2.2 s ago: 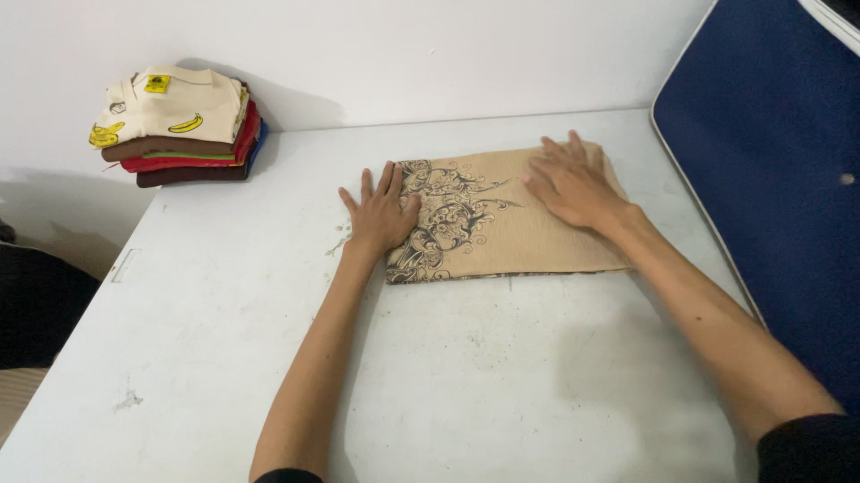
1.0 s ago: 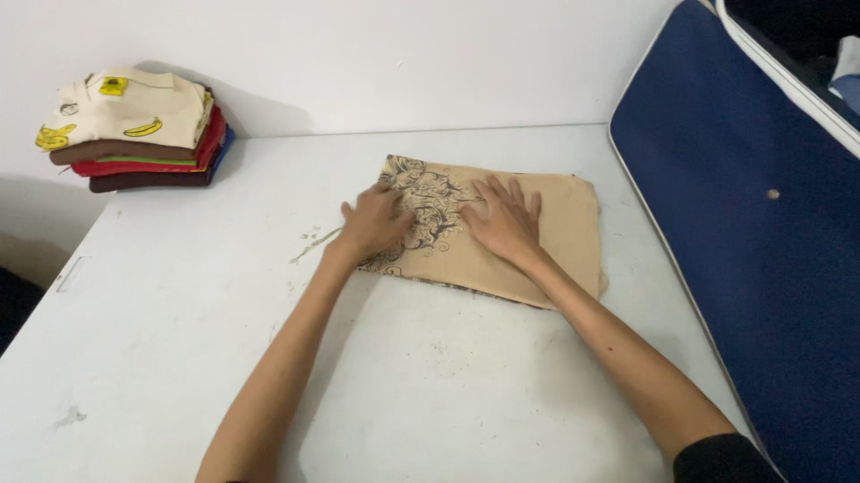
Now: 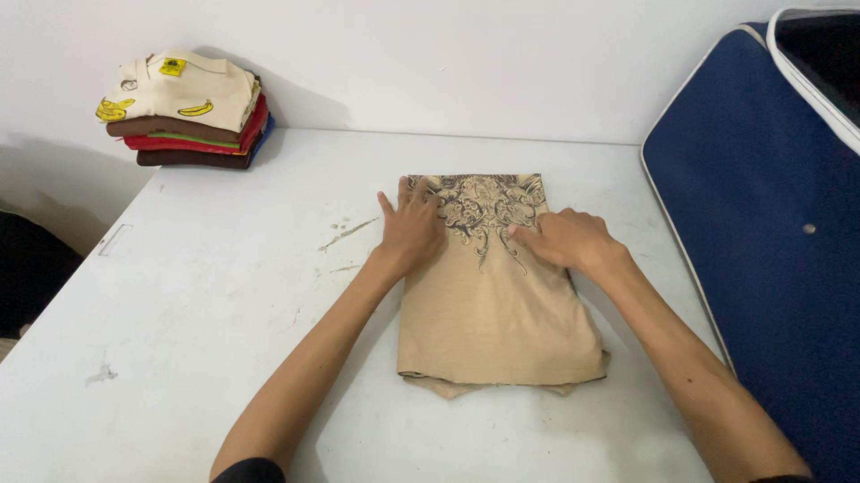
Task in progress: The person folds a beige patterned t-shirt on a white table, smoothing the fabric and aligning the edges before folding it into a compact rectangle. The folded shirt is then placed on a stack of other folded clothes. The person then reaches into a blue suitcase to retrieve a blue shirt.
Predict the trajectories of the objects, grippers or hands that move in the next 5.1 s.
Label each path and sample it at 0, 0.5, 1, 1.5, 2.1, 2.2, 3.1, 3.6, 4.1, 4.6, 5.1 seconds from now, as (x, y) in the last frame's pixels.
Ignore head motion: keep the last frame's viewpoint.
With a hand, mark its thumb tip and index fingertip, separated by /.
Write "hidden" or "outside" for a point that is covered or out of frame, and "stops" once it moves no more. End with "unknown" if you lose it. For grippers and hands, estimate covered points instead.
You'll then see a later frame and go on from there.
beige patterned t-shirt: (493, 279) (499, 279) (496, 279) (494, 246) (503, 212) (500, 211) (499, 220) (499, 221) (507, 221) stops
left hand: (443, 227)/(439, 193) (445, 207)/(422, 178) (441, 216)/(427, 179) (447, 213)/(428, 184) (454, 224)/(438, 185) (453, 225)/(437, 184) (439, 267)/(427, 226) (450, 270)/(427, 227) (431, 252)/(429, 234) (428, 246)/(421, 239) (437, 246)/(432, 250)
right hand: (513, 231)/(549, 245) (523, 197)/(534, 172) (499, 233)/(502, 200) (503, 206)/(509, 177) (522, 182)/(532, 155) (526, 207)/(536, 176) (523, 272)/(526, 229) (533, 268)/(558, 232) (576, 248)/(586, 254) (581, 246)/(588, 235) (575, 262)/(571, 244)

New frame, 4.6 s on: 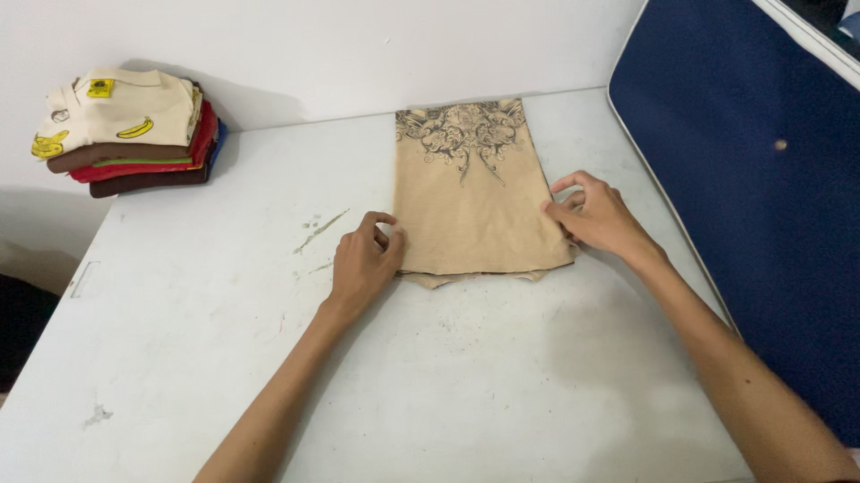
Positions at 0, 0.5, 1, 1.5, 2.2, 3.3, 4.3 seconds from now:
left hand: (399, 233)/(392, 227) (407, 232)/(403, 236) (413, 257)/(404, 255) (433, 266)/(434, 224) (414, 300)/(424, 276) (411, 288)/(404, 260) (404, 284)/(403, 258)
right hand: (551, 209)/(558, 196) (547, 225)/(542, 208) (555, 236)/(560, 216) (506, 252)/(503, 206) (501, 278)/(502, 273) (516, 266)/(524, 264) (531, 233)/(528, 218)

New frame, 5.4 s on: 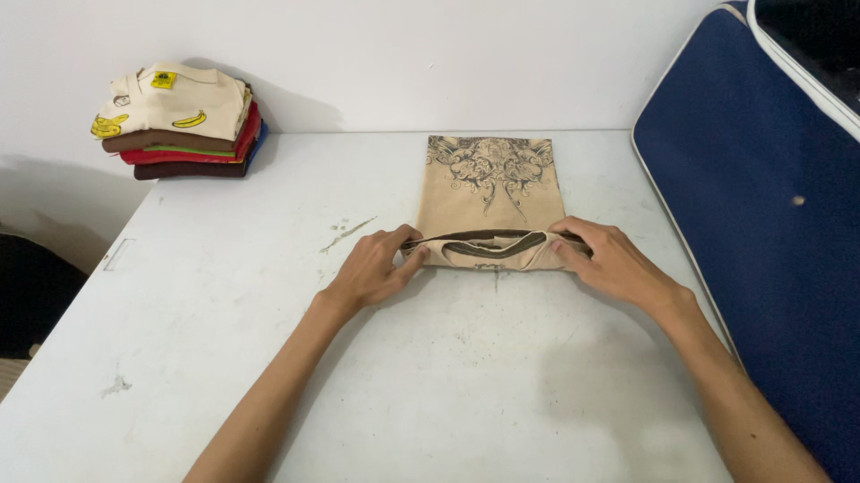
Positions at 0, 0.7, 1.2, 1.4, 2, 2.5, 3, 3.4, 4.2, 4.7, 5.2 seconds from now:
beige patterned t-shirt: (492, 208) (482, 251) (486, 237) (485, 235) (486, 225) (486, 220) (486, 213) (488, 211) (488, 209) (489, 208) (477, 210)
left hand: (424, 249)/(419, 242) (408, 223)/(409, 240) (420, 204)/(410, 221) (422, 191)/(413, 203) (424, 178)/(416, 189) (420, 173)/(411, 186) (417, 165)/(408, 178) (415, 165)/(409, 181) (419, 174)/(410, 184) (462, 187)/(442, 157) (475, 209)/(459, 178)
right hand: (555, 252)/(554, 243) (542, 222)/(535, 221) (527, 202)/(526, 194) (531, 192)/(530, 186) (525, 176)/(528, 179) (522, 178)/(524, 181) (523, 167)/(528, 167) (521, 167)/(529, 166) (538, 165)/(535, 169) (539, 159)/(538, 158) (497, 202)/(507, 177)

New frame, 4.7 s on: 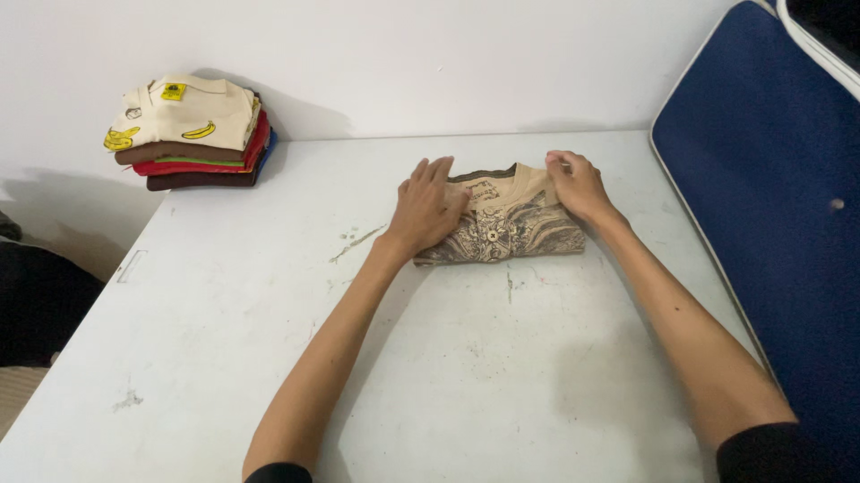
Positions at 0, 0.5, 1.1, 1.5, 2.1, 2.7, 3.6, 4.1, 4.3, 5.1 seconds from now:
left hand: (467, 193)/(447, 162) (481, 217)/(465, 184) (488, 222)/(447, 182) (494, 240)/(426, 193) (473, 222)/(428, 187) (465, 226)/(419, 181) (464, 225)/(451, 215) (466, 220)/(435, 184) (453, 205)/(419, 176) (484, 223)/(447, 193)
right hand: (548, 163)/(547, 161) (504, 209)/(515, 182) (505, 215)/(520, 191) (504, 215)/(528, 187) (502, 209)/(528, 179) (501, 211)/(525, 178) (500, 209)/(525, 177) (501, 209)/(526, 178) (502, 209)/(527, 178) (502, 216)/(526, 187)

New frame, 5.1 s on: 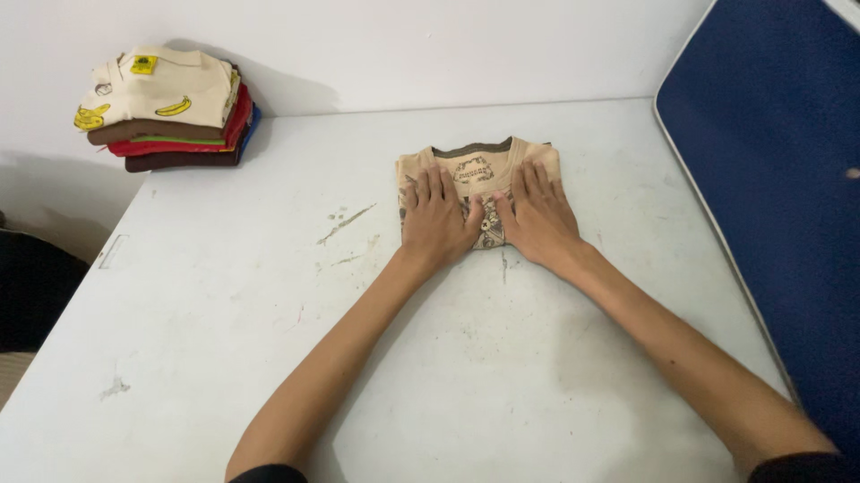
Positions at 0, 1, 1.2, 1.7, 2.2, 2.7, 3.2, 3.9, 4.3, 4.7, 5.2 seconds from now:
beige patterned t-shirt: (480, 195) (478, 194) (482, 192) (478, 197) (482, 196) (484, 199) (489, 202) (492, 203) (481, 213) (487, 200) (490, 196)
left hand: (478, 201)/(438, 170) (476, 199)/(437, 169) (455, 177)/(426, 159) (419, 180)/(400, 154) (424, 190)/(397, 209) (430, 198)/(403, 184) (409, 157)/(429, 170) (401, 144)/(421, 168) (398, 145)/(411, 169) (397, 134)/(416, 167) (408, 144)/(409, 159)
right hand: (496, 193)/(522, 162) (499, 173)/(520, 143) (506, 169)/(520, 141) (507, 186)/(521, 149) (556, 166)/(561, 168) (539, 184)/(564, 175) (548, 185)/(559, 177) (590, 133)/(567, 167) (550, 170)/(551, 164) (570, 150)/(548, 152) (576, 143)/(567, 149)

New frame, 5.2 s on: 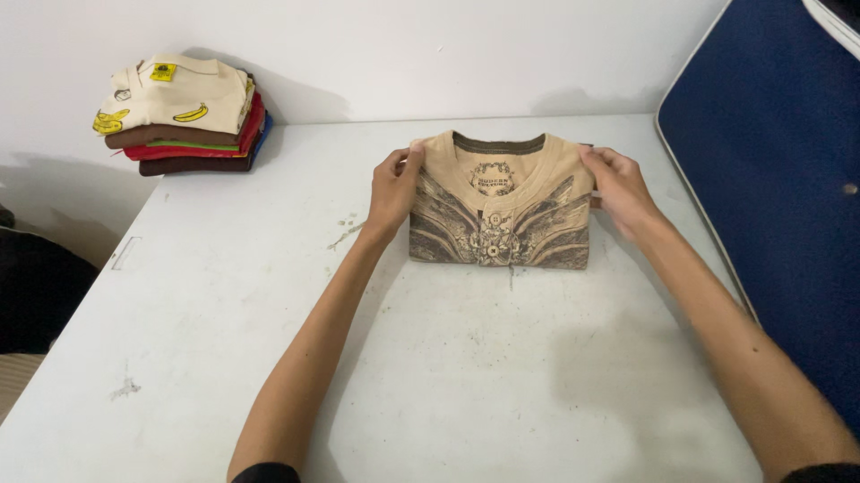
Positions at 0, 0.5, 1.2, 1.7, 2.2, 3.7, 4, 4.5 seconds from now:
beige patterned t-shirt: (500, 203) (498, 210) (492, 205) (493, 206) (492, 212) (480, 191) (460, 184) (444, 162)
left hand: (422, 152)/(421, 167) (457, 215)/(422, 223) (422, 181)/(400, 168) (430, 198)/(436, 169) (430, 206)/(427, 164) (426, 179)/(428, 144) (406, 169)/(411, 147) (387, 149)/(388, 128)
right hand: (584, 153)/(575, 159) (546, 208)/(570, 218) (560, 187)/(562, 180) (545, 208)/(544, 180) (545, 211)/(549, 172) (532, 173)/(525, 153) (508, 164)/(508, 144) (493, 137)/(489, 119)

